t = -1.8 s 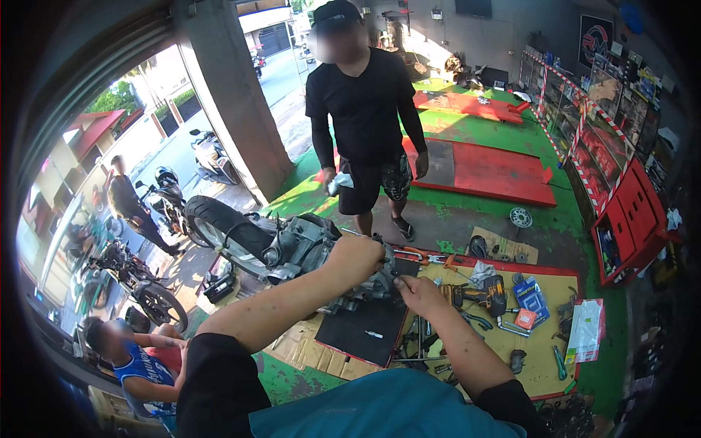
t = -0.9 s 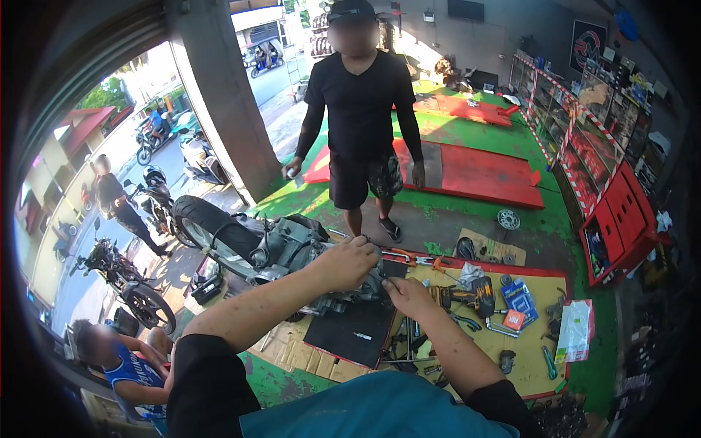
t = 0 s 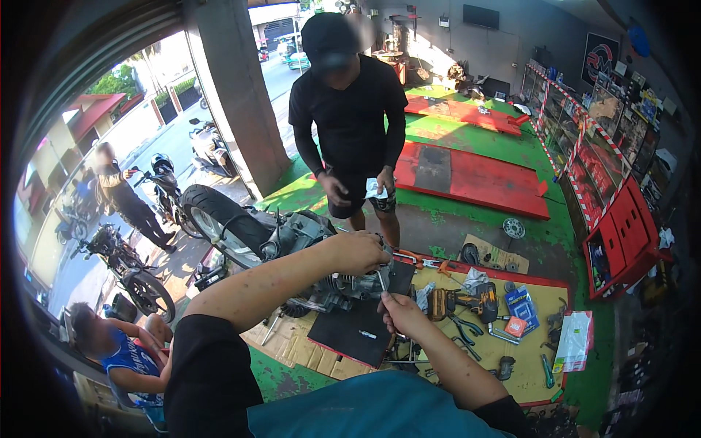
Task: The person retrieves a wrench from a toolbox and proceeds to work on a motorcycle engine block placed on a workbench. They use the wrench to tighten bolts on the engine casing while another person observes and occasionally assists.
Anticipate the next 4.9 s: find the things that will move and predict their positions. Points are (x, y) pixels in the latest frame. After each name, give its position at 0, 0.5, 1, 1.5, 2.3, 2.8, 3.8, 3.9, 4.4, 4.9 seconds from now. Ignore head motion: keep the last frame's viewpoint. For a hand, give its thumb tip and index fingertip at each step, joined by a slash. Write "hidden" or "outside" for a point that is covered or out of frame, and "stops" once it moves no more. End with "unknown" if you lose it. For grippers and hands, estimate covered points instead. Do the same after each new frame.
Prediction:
silver offset ring wrench: (386, 295) (393, 292) (407, 275) (392, 294) (402, 273) (382, 296) (374, 301) (375, 301) (364, 291) (393, 300)
right hand: (383, 292)/(381, 311) (391, 293)/(395, 305) (404, 272)/(406, 268) (391, 285)/(391, 308) (398, 272)/(399, 267) (378, 287)/(380, 311) (379, 294)/(368, 299) (379, 294)/(368, 299) (375, 281)/(363, 285) (394, 294)/(387, 304)

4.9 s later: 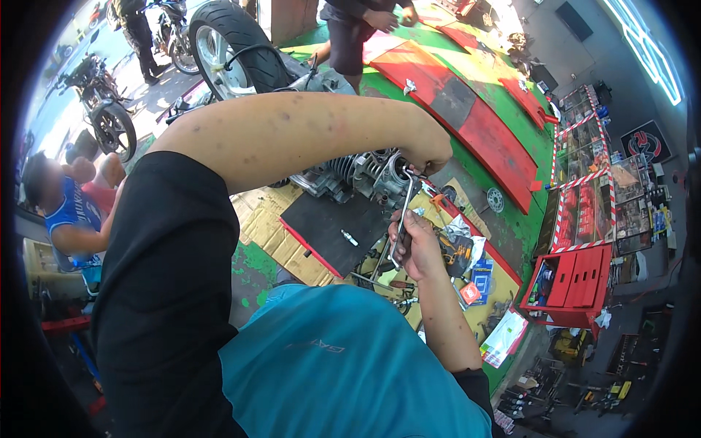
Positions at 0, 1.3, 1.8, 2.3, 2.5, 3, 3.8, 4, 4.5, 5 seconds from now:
silver offset ring wrench: (403, 217) (434, 193) (420, 171) (423, 172) (425, 172) (432, 176) (397, 212) (385, 214) (372, 219) (387, 220)
small dark metal rod tool: hidden (436, 118) (316, 189) (315, 193) (315, 197) (342, 188) (413, 144) (406, 137) (390, 191) (399, 217)
left hand: (415, 170)/(416, 171) (430, 123)/(438, 118) (311, 196)/(317, 187) (310, 198)/(315, 191) (310, 201)/(316, 195) (338, 195)/(345, 182) (416, 150)/(429, 144) (410, 145)/(420, 139) (391, 204)/(404, 181) (383, 228)/(381, 195)
right hand: (407, 211)/(395, 218) (416, 186)/(422, 199) (403, 174)/(414, 180) (403, 174)/(411, 178) (406, 173)/(409, 173) (414, 174)/(417, 171) (401, 211)/(397, 204) (398, 208)/(389, 203) (379, 214)/(402, 190) (394, 218)/(397, 205)

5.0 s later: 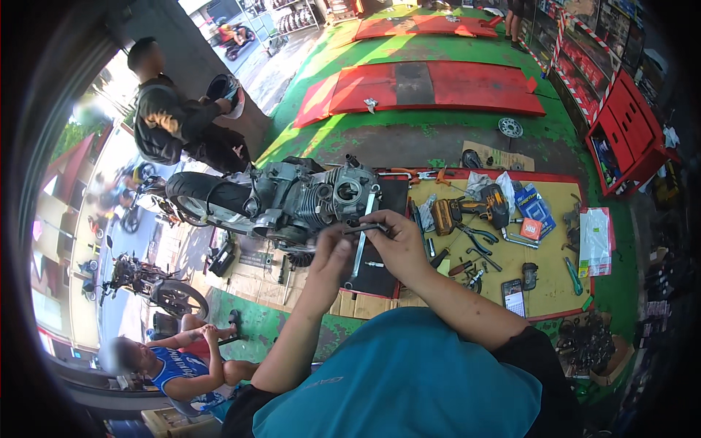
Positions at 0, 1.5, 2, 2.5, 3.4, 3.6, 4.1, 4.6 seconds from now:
silver offset ring wrench: (363, 235) hidden (326, 143) (307, 131) stops
small dark metal rod tool: (367, 228) (377, 178) (363, 172) (379, 176) (379, 200) (378, 202) (370, 187) (364, 188)
left hand: (353, 246)/(341, 223) (320, 173)/(336, 177) (324, 164)/(346, 172) (318, 170)/(345, 174) (323, 167)/(345, 174) (321, 168)/(346, 174) (326, 166)/(347, 174) (330, 168)/(346, 174)
right hand: (367, 231)/(362, 220) (378, 187)/(378, 182) (371, 186)/(368, 177) (389, 178)/(371, 178) (373, 206)/(380, 197) (373, 206)/(381, 201) (369, 191)/(371, 185) (365, 193)/(366, 184)

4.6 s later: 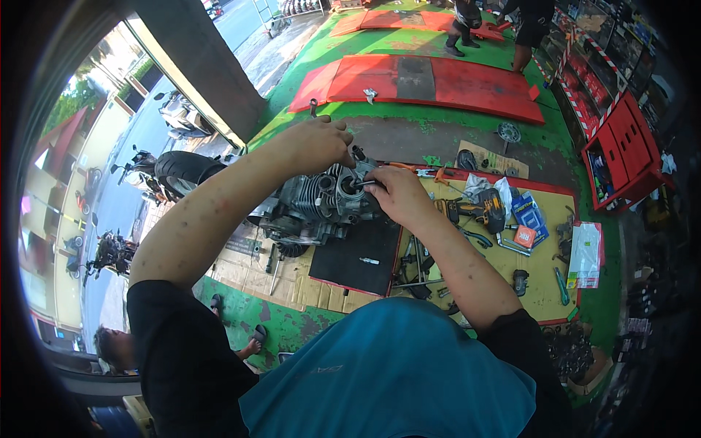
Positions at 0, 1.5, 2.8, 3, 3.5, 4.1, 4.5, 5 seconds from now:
silver offset ring wrench: (314, 115) hidden (353, 195) (363, 201) (311, 116) (286, 152) (253, 229) (261, 234)
left hand: (334, 159)/(349, 167) (327, 195)/(342, 178) (328, 194)/(340, 180) (326, 183)/(335, 180) (343, 164)/(341, 161) (276, 164)/(288, 145) (250, 244)/(248, 221) (258, 248)/(258, 227)

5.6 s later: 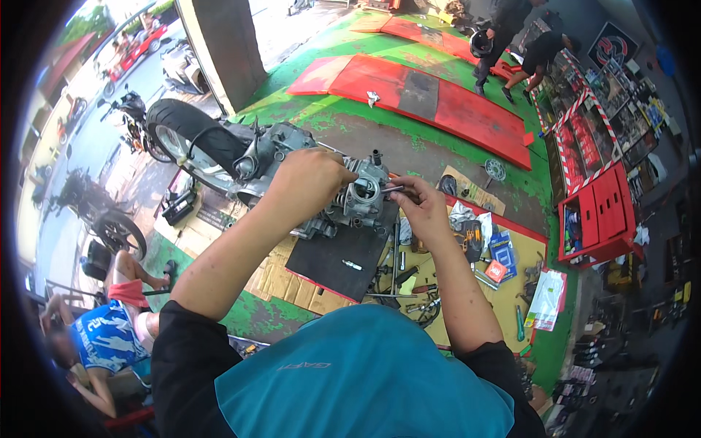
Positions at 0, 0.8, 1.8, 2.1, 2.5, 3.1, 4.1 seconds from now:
silver offset ring wrench: (329, 173) hidden (343, 191) (344, 195) (347, 203) (348, 199) hidden
small dark metal rod tool: (394, 188) (388, 191) (365, 187) (363, 185) (365, 186) stops
left hand: (339, 185)/(351, 178) (351, 191)/(349, 191) (322, 203)/(351, 183) (322, 210)/(346, 189) (329, 229)/(347, 194) (329, 219)/(347, 192) (339, 182)/(341, 187)
right hand: (394, 196)/(394, 179) (378, 195)/(375, 184) (368, 193)/(369, 183) (367, 194)/(366, 182) (368, 195)/(367, 184) stops

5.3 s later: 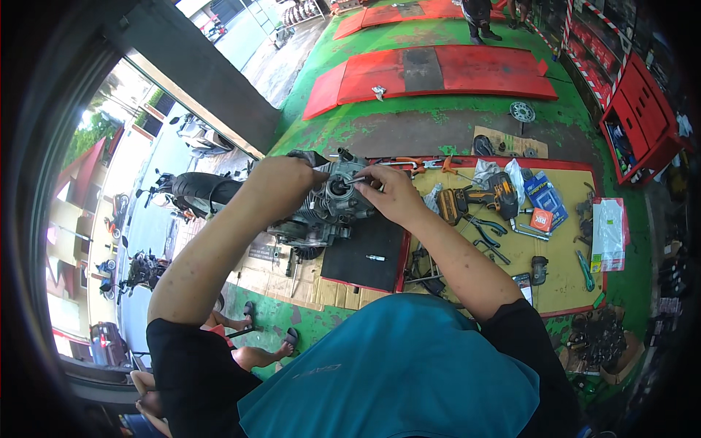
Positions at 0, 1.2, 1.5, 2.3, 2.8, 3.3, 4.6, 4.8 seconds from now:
silver offset ring wrench: hidden (270, 229) (273, 229) (275, 230) (275, 232) (277, 233) (311, 249) (313, 243)
left hand: (301, 185)/(323, 177) (265, 243)/(269, 223) (268, 243)/(272, 222) (270, 246)/(272, 224) (271, 246)/(273, 224) (273, 248)/(277, 226) (305, 264)/(304, 246) (308, 259)/(307, 241)

